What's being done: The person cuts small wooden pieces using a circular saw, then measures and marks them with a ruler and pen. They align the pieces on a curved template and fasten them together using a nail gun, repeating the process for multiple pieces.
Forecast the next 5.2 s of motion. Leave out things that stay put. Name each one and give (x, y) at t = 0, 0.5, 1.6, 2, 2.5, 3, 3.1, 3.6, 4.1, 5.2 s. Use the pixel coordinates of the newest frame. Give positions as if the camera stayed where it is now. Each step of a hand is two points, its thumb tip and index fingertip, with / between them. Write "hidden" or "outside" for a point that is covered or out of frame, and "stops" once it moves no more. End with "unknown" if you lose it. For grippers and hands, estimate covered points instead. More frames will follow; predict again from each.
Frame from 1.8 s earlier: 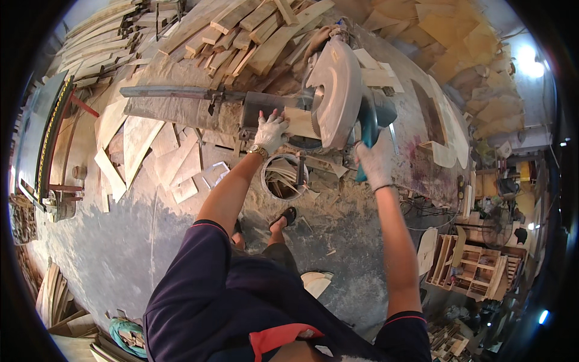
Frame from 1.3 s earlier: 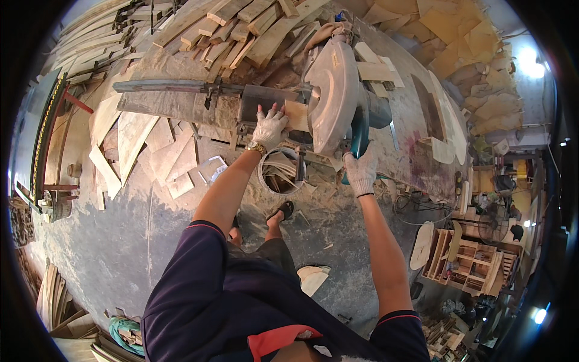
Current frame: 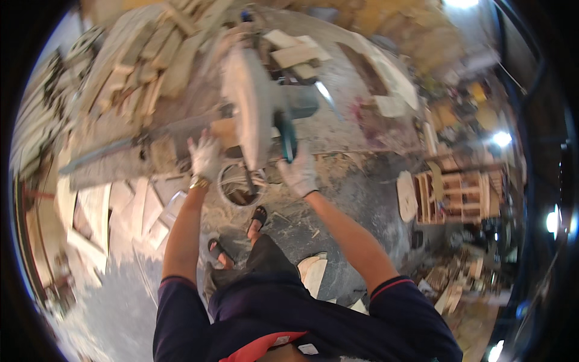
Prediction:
teal and grey circular miter saw: (262, 107) (255, 108) (246, 51) (236, 49) (238, 61) stops
small square wooden piece: (224, 133) (221, 133) (217, 137) (215, 142) (226, 171) (343, 132) (353, 125) (341, 63) (335, 40) (344, 82)
left hand: (222, 150)/(217, 139) (216, 153)/(214, 146) (213, 154)/(207, 146) (212, 157)/(201, 155) (227, 186)/(214, 175) (337, 127)/(332, 126) (346, 116)/(342, 120) (338, 57)/(335, 60) (334, 37)/(332, 39) (346, 89)/(343, 82)
right hand: (283, 160)/(293, 147) (272, 163)/(288, 146) (282, 43)/(293, 42) (290, 35)/(295, 29) (301, 134)/(296, 134) (348, 125)/(343, 120) (356, 119)/(354, 117) (356, 74)/(351, 77) (358, 66)/(349, 66) (381, 92)/(370, 94)

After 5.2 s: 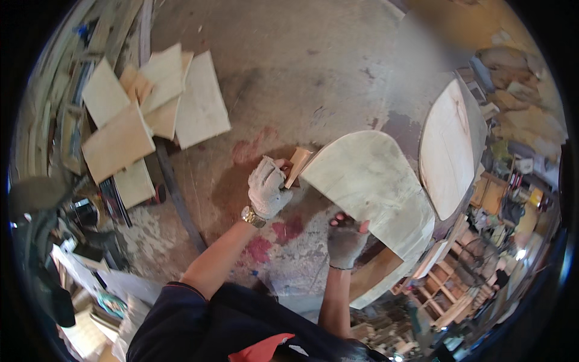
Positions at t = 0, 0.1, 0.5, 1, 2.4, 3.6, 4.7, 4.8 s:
small square wooden piece: (298, 166) (299, 167) (320, 159) (322, 159) (326, 162) (326, 159) stops
curved L-shaped plywood template: (380, 195) (378, 194) (375, 192) (374, 191) stops
left hand: (291, 183)/(286, 169) (290, 188)/(286, 170) (310, 177)/(310, 158) (314, 182)/(310, 159) (313, 183)/(315, 160) (315, 180)/(313, 161) (311, 192)/(322, 162) (311, 192)/(322, 163)
right hand: (370, 223)/(353, 205) (358, 219)/(337, 201) (349, 183)/(332, 170) (343, 189)/(335, 173) (348, 189)/(330, 176) (344, 190)/(330, 176) (344, 196)/(333, 176) (343, 196)/(333, 175)

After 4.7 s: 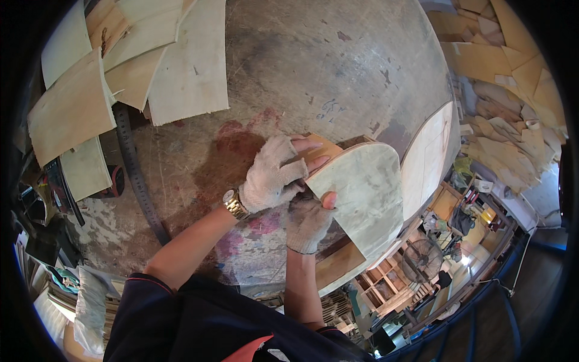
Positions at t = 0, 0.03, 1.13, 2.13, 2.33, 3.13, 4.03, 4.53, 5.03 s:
small square wooden piece: (323, 152) (323, 152) (325, 151) (317, 152) (317, 153) (290, 126) (181, 325) (160, 322) (182, 318)
curved L-shaped plywood template: (365, 197) (365, 197) (364, 196) (360, 191) (361, 192) (361, 184) (385, 191) stops
left hand: (298, 187)/(323, 160) (298, 187)/(323, 160) (320, 176)/(336, 150) (301, 168)/(318, 138) (302, 170)/(318, 140) (282, 148)/(281, 126) (182, 334)/(181, 314) (155, 326)/(151, 307) (173, 320)/(171, 311)
right hand: (337, 199)/(321, 170) (337, 199)/(321, 169) (338, 197)/(319, 165) (332, 193)/(320, 165) (332, 192)/(320, 167) (329, 170)/(321, 156) (223, 334)/(230, 328) (185, 322)/(181, 324) (199, 319)/(203, 311)

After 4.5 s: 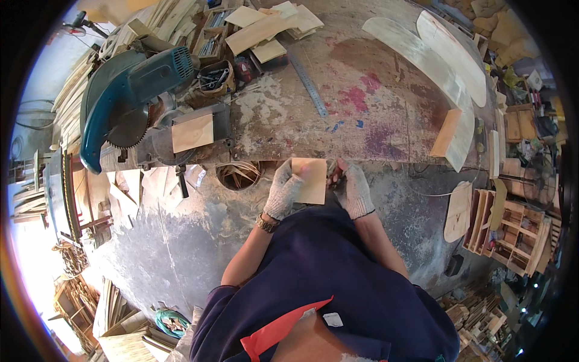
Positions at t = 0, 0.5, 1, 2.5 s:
small square wooden piece: (309, 180) (335, 174) (397, 169) (378, 137)
curved L-shaped plywood template: (436, 72) (436, 72) (443, 85) (433, 75)
left hand: (305, 168)/(302, 160) (325, 167)/(323, 164) (391, 163)/(386, 166) (372, 139)/(368, 139)
right hand: (338, 158)/(334, 168) (353, 169)/(356, 171) (451, 162)/(448, 162) (389, 131)/(388, 136)

